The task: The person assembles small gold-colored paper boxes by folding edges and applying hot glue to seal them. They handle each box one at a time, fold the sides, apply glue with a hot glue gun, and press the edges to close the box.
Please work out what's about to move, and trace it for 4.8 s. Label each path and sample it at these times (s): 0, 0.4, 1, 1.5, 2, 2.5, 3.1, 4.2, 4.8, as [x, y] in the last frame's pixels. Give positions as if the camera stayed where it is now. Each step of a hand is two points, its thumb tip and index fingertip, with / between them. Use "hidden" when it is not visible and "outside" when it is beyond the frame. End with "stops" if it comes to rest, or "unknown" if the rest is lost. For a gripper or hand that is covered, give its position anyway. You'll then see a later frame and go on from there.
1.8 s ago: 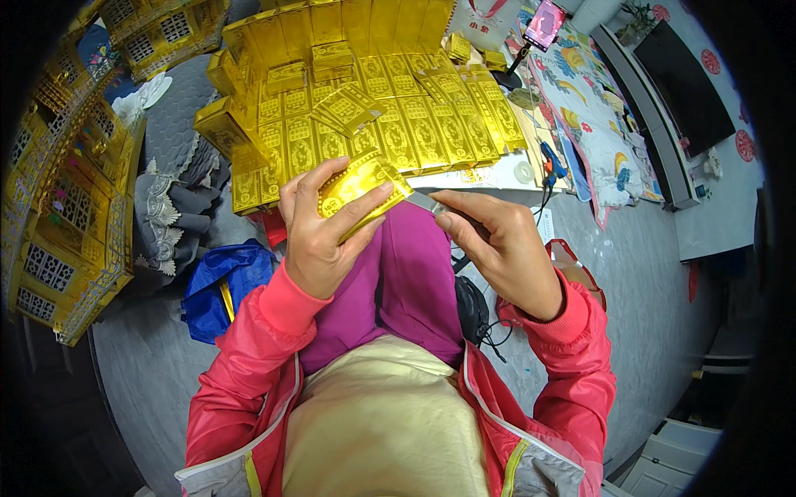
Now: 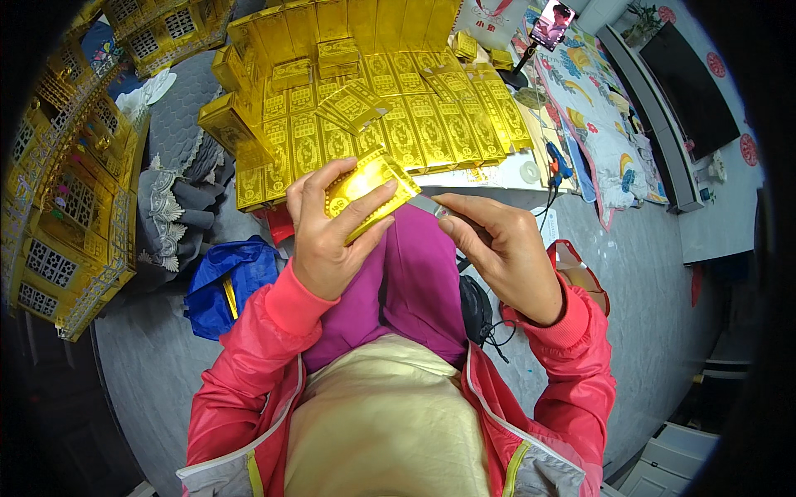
small gold paper box: hidden [370, 193] [366, 192] [362, 191] [338, 193] [328, 190] [403, 223] [405, 230] [391, 207]
small metal knife: [434, 207] [434, 208] [431, 208] [425, 206] [400, 207] [409, 206] [447, 167] [455, 200] [465, 172]
right hand: [448, 225]/[442, 201] [447, 224]/[441, 203] [442, 225]/[438, 200] [430, 226]/[431, 195] [403, 233]/[410, 199] [426, 232]/[430, 199] [437, 185]/[427, 190] [436, 220]/[426, 231] [477, 191]/[469, 200]

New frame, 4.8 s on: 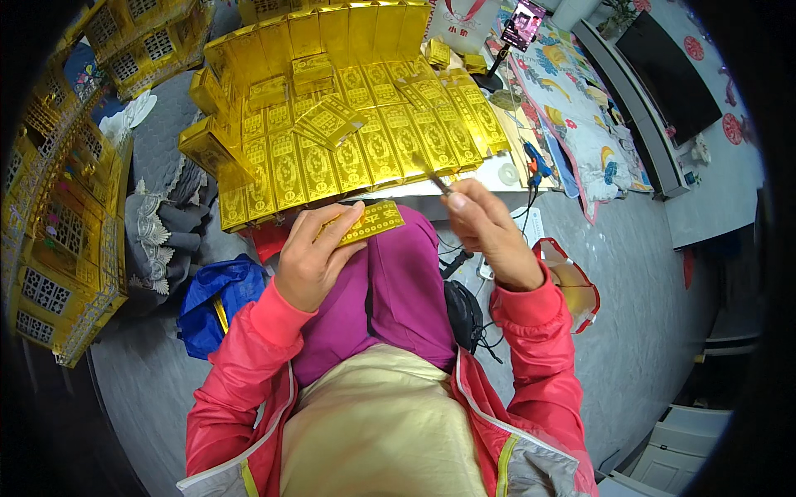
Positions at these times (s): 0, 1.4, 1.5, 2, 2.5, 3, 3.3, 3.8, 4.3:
small gold paper box: [368, 221] [381, 282] [379, 285] [378, 287] [378, 289] [377, 293] stops
small metal knife: [438, 181] [428, 248] [427, 251] [427, 255] [426, 257] [427, 259] stops
left hand: [359, 246]/[361, 205] [385, 271]/[391, 253] [385, 272]/[391, 258] [388, 274]/[391, 263] [386, 276]/[390, 268] [388, 278]/[391, 272] stops
right hand: [451, 199]/[444, 208] [439, 248]/[436, 244] [439, 253]/[435, 248] [440, 254]/[437, 251] [437, 254]/[434, 250] [441, 254]/[437, 252] [441, 256]/[437, 252] [440, 258]/[438, 256] [438, 259]/[435, 258]

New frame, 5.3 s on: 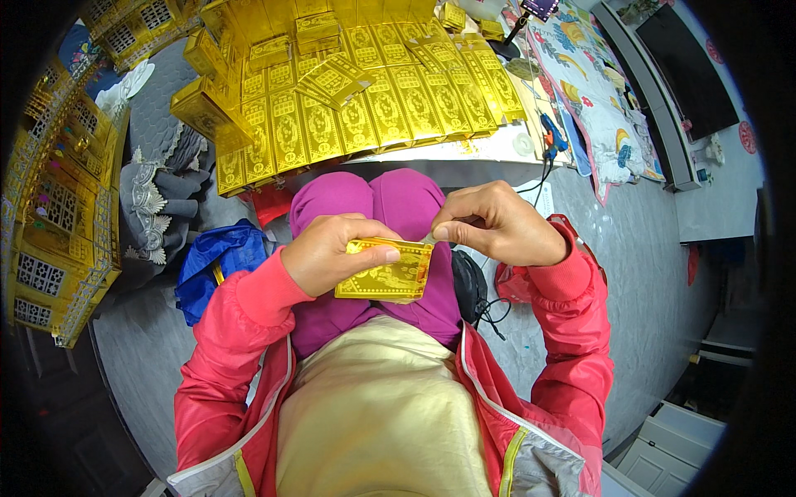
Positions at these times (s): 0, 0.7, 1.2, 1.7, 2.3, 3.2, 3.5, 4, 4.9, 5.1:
small gold paper box: [384, 270] [384, 272] [384, 273] [385, 276] [384, 280] [374, 182] [371, 146] [369, 140] [392, 113] [398, 113]
small metal knife: [430, 239] [432, 241] [431, 242] [428, 246] [425, 253] [506, 124] [522, 113] [527, 117] hidden hidden
left hand: [396, 255]/[400, 246] [397, 258]/[400, 248] [397, 262]/[400, 248] [395, 265]/[397, 252] [393, 272]/[399, 254] [353, 170]/[350, 136] [352, 153]/[341, 126] [353, 147]/[342, 125] [380, 126]/[369, 94] [385, 126]/[389, 97]
right hand: [441, 233]/[438, 231] [446, 234]/[442, 232] [444, 236]/[440, 237] [442, 239]/[435, 242] [437, 245]/[433, 246] [516, 132]/[507, 133] [521, 122]/[516, 125] [532, 122]/[532, 125] [414, 101]/[412, 99] [418, 105]/[418, 99]

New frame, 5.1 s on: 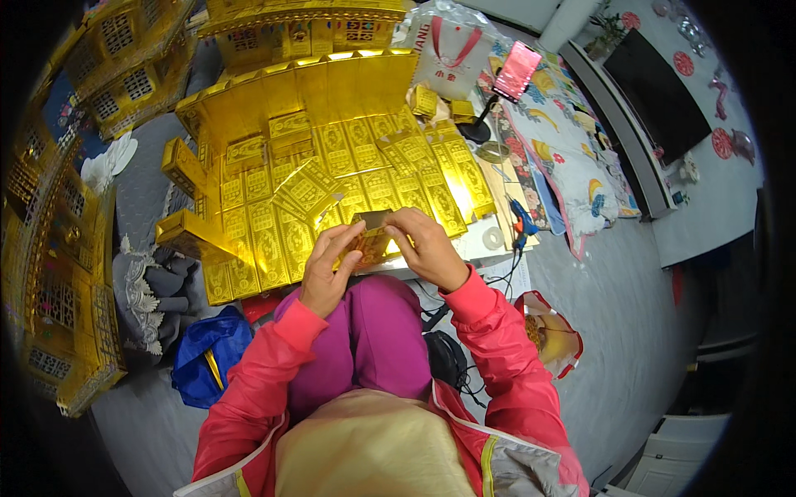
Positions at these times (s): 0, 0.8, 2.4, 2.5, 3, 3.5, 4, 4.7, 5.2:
left hand: [358, 252]/[361, 223] [363, 230]/[365, 215] [366, 231]/[366, 222] [366, 227]/[367, 226] [379, 231]/[367, 230] stops

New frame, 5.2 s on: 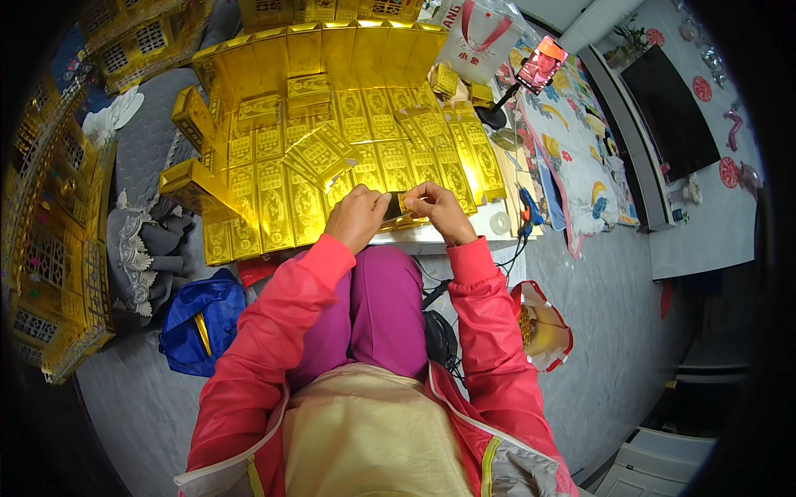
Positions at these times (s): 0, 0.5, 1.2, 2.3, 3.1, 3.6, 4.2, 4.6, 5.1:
left hand: [388, 197]/[379, 206] [372, 205]/[375, 198] [372, 200]/[373, 199] [374, 204]/[376, 192] [381, 211]/[376, 191] [376, 205]/[371, 196] [378, 203]/[368, 194] [382, 199]/[374, 189] [377, 209]/[370, 185]
right hand: [405, 199]/[406, 198] [401, 201]/[395, 196] [398, 195]/[389, 192] [400, 198]/[391, 189] [404, 204]/[406, 194] [402, 206]/[402, 202] [402, 203]/[405, 196] stops

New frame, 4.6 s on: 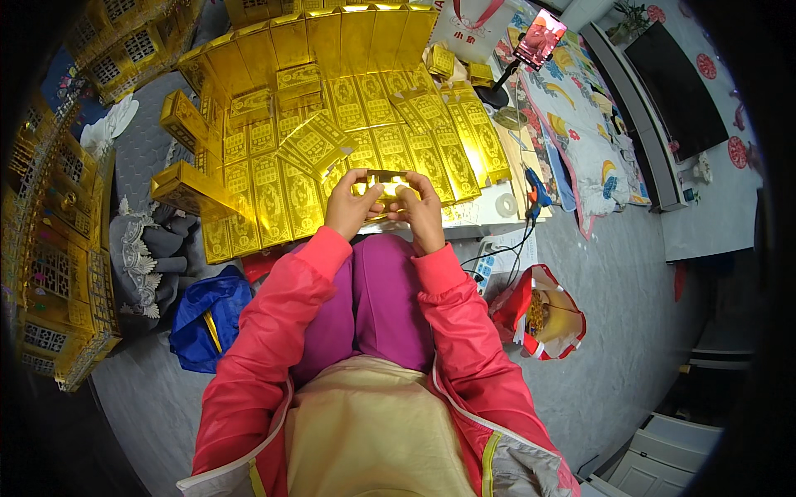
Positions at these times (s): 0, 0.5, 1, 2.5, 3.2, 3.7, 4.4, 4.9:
left hand: [380, 186]/[372, 176] [375, 197]/[367, 172] [375, 201]/[388, 179] [375, 187]/[357, 173] [371, 200]/[362, 185] [370, 196]/[362, 184] [374, 188]/[369, 191] [376, 186]/[365, 190]
right hand: [396, 185]/[402, 175] [398, 183]/[404, 176] [399, 183]/[402, 178] [393, 184]/[399, 177] [395, 187]/[409, 184] [397, 192]/[401, 187] [398, 191]/[398, 192] [396, 191]/[401, 195]

